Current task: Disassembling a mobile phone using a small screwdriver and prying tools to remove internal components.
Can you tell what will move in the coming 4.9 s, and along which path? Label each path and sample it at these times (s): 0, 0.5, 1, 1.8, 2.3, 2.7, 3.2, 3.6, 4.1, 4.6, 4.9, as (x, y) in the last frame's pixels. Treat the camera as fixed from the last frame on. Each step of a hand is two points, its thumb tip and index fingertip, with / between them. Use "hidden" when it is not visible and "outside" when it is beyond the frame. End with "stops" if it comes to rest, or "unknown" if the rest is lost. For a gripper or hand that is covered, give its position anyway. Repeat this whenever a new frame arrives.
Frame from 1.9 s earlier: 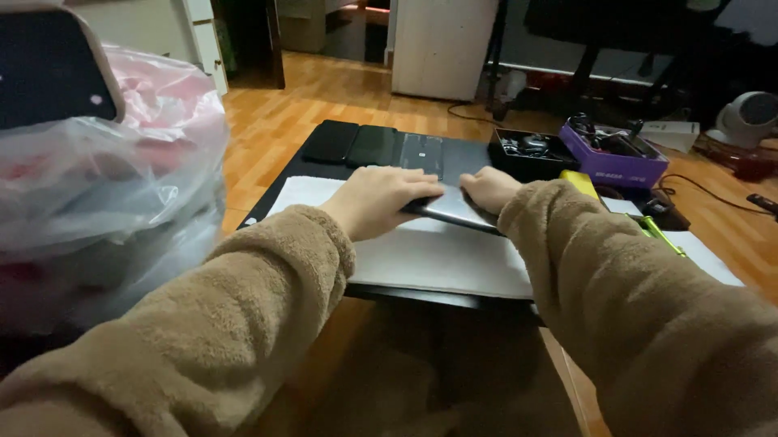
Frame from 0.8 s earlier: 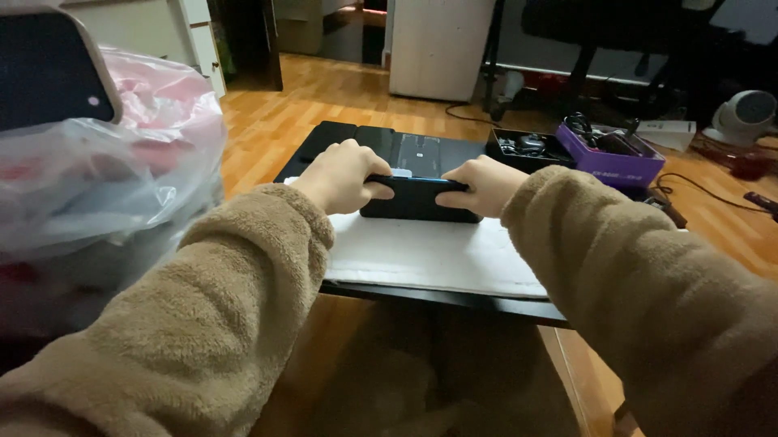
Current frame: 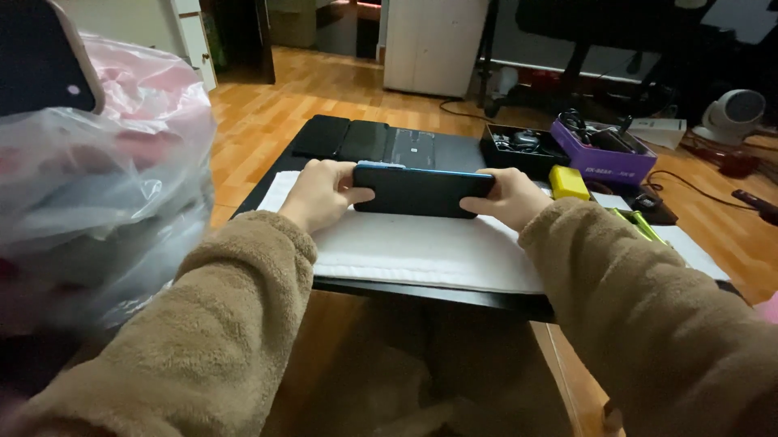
opened blue smartphone: (422, 192) (421, 192) (427, 195) (413, 220) (430, 225) (431, 223) (442, 226) (446, 228) stops
small red screwdriver: hidden hidden hidden hidden hidden hidden (525, 227) (542, 235) (546, 182) (539, 184) (537, 184)
left hand: (371, 196)/(370, 190) (369, 209)/(363, 197) (375, 204)/(378, 192) (425, 168)/(403, 197) (442, 172)/(417, 196) (394, 182)/(381, 215) (387, 185)/(379, 208) (472, 228)/(450, 209) (474, 231)/(452, 211) (478, 237)/(451, 210) (482, 240)/(442, 211)
right hand: (464, 207)/(463, 196) (466, 213)/(467, 200) (477, 202)/(464, 185) (487, 201)/(444, 198) (438, 177)/(446, 208) (459, 187)/(472, 216) (501, 207)/(521, 201) (512, 207)/(519, 207) (533, 198)/(539, 188) (526, 201)/(533, 193) (528, 203)/(531, 188)

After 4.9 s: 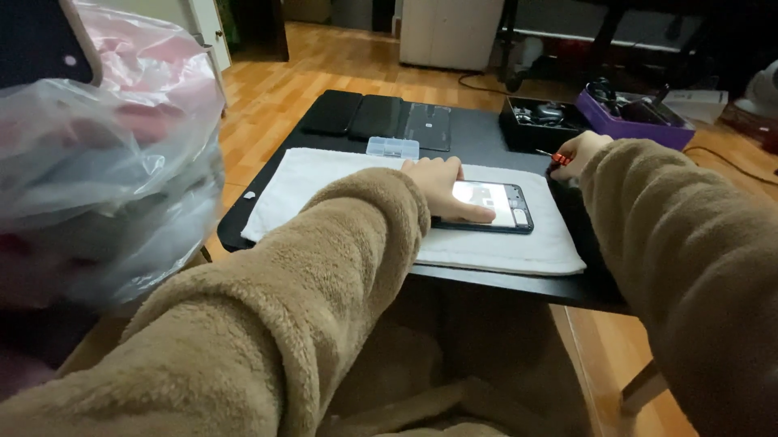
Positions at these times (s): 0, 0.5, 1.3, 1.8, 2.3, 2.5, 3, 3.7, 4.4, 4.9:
opened blue smartphone: (464, 204) (476, 204) (476, 208) (473, 204) (476, 201) (473, 201) (474, 201) (474, 159) (464, 180) (466, 177)
small red screwdriver: (560, 159) (545, 118) (565, 163) (549, 175) (552, 172) (551, 172) (552, 171) (575, 128) (566, 172) (577, 169)
small black prying pick: (551, 174) (533, 124) (550, 177) hidden hidden hidden hidden (559, 161) (546, 200) (545, 195)
left hand: (500, 217)/(457, 187) (496, 180)/(470, 192) (488, 176)/(467, 190) (484, 160)/(468, 189) (464, 152)/(445, 177) (460, 153)/(450, 185) (499, 165)/(492, 187) (508, 130)/(491, 142) (443, 169)/(442, 164) (443, 163)/(447, 157)
right hand: (550, 179)/(554, 164) (538, 143)/(531, 129) (551, 170)/(542, 174) (520, 180)/(529, 189) (517, 181)/(527, 190) (516, 180)/(525, 188) (518, 179)/(524, 188) (535, 140)/(537, 146) (536, 179)/(532, 182) (547, 158)/(530, 159)

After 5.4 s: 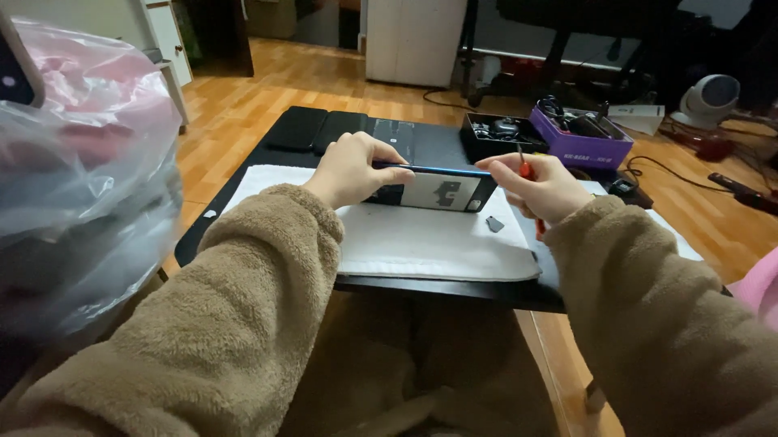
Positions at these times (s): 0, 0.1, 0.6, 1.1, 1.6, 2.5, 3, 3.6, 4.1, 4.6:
opened blue smartphone: (429, 187) (428, 188) (423, 187) (420, 186) (424, 184) (412, 153) (437, 161) (419, 211) stops
small red screwdriver: (528, 174) (515, 172) (505, 170) (476, 163) (494, 166) (496, 139) (515, 174) (525, 204) (514, 193) (504, 192)
small black prying pick: (495, 225) (495, 225) (495, 225) (495, 225) (495, 225) (495, 225) (495, 225) (492, 227) (487, 204) (481, 208)
left hand: (407, 171)/(410, 167) (409, 173)/(411, 168) (378, 162)/(379, 162) (377, 166)/(379, 166) (413, 162)/(410, 165) (347, 118)/(357, 156) (405, 179)/(422, 155) (399, 227)/(406, 209) (412, 237)/(398, 202) (426, 220)/(406, 195)
right hand: (492, 170)/(484, 169) (479, 184)/(480, 175) (481, 178)/(479, 177) (454, 176)/(460, 178) (461, 183)/(465, 168) (476, 125)/(484, 156) (490, 138)/(493, 169) (495, 228)/(500, 215) (492, 220)/(490, 211) (485, 215)/(482, 205)

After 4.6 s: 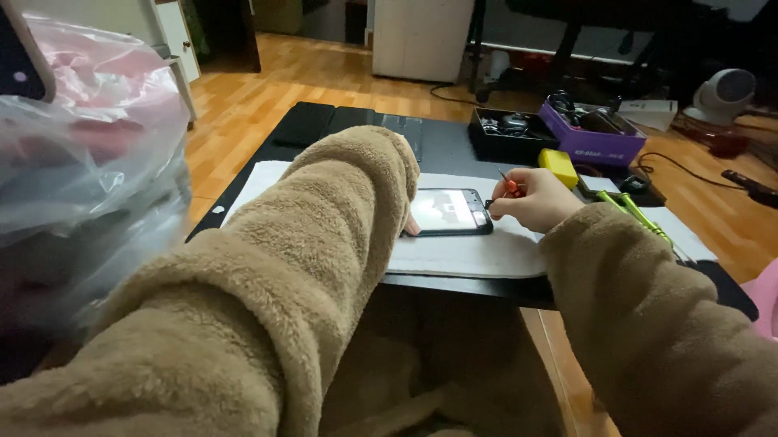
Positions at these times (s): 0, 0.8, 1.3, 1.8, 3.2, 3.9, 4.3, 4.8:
opened blue smartphone: (428, 212) (459, 206) (454, 208) (452, 207) (434, 213) (425, 212) stops
small red screwdriver: (512, 188) (518, 161) (481, 175) (479, 176) (447, 174) (446, 177) (446, 181) (437, 189)
small black prying pick: (489, 204) (471, 192) (461, 186) (459, 187) (425, 192) hidden hidden hidden
left hand: (433, 216)/(412, 191) (455, 182)/(444, 190) (440, 175)/(443, 180) (441, 181)/(440, 188) (430, 201)/(422, 195) (413, 208)/(408, 189) (412, 205)/(407, 186) (406, 219)/(404, 188)
right hand: (492, 212)/(490, 201) (498, 168)/(494, 168) (465, 180)/(463, 187) (462, 180)/(461, 197) (431, 185)/(431, 188) (426, 200)/(427, 192) (417, 203)/(422, 194) (415, 212)/(412, 198)

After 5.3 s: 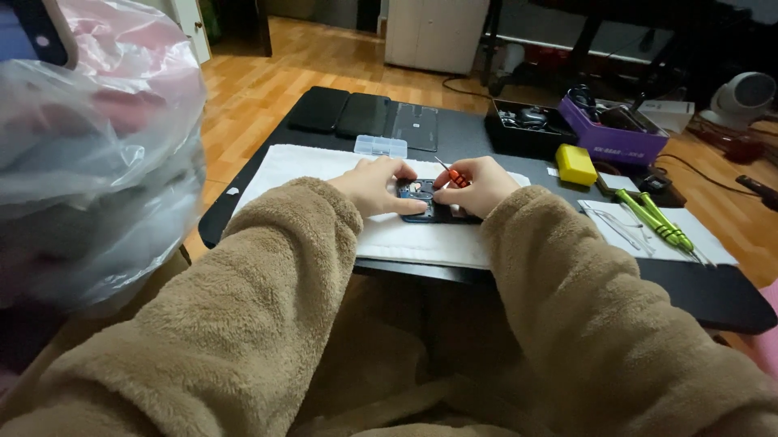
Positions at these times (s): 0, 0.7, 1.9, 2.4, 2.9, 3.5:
small red screwdriver: (458, 178) (448, 173) (435, 168) (433, 165) (429, 168) (429, 171)
right hand: (436, 202)/(434, 188) (425, 195)/(429, 187) (408, 188)/(412, 173) (425, 182)/(423, 178) (416, 184)/(415, 176) (414, 180)/(415, 181)

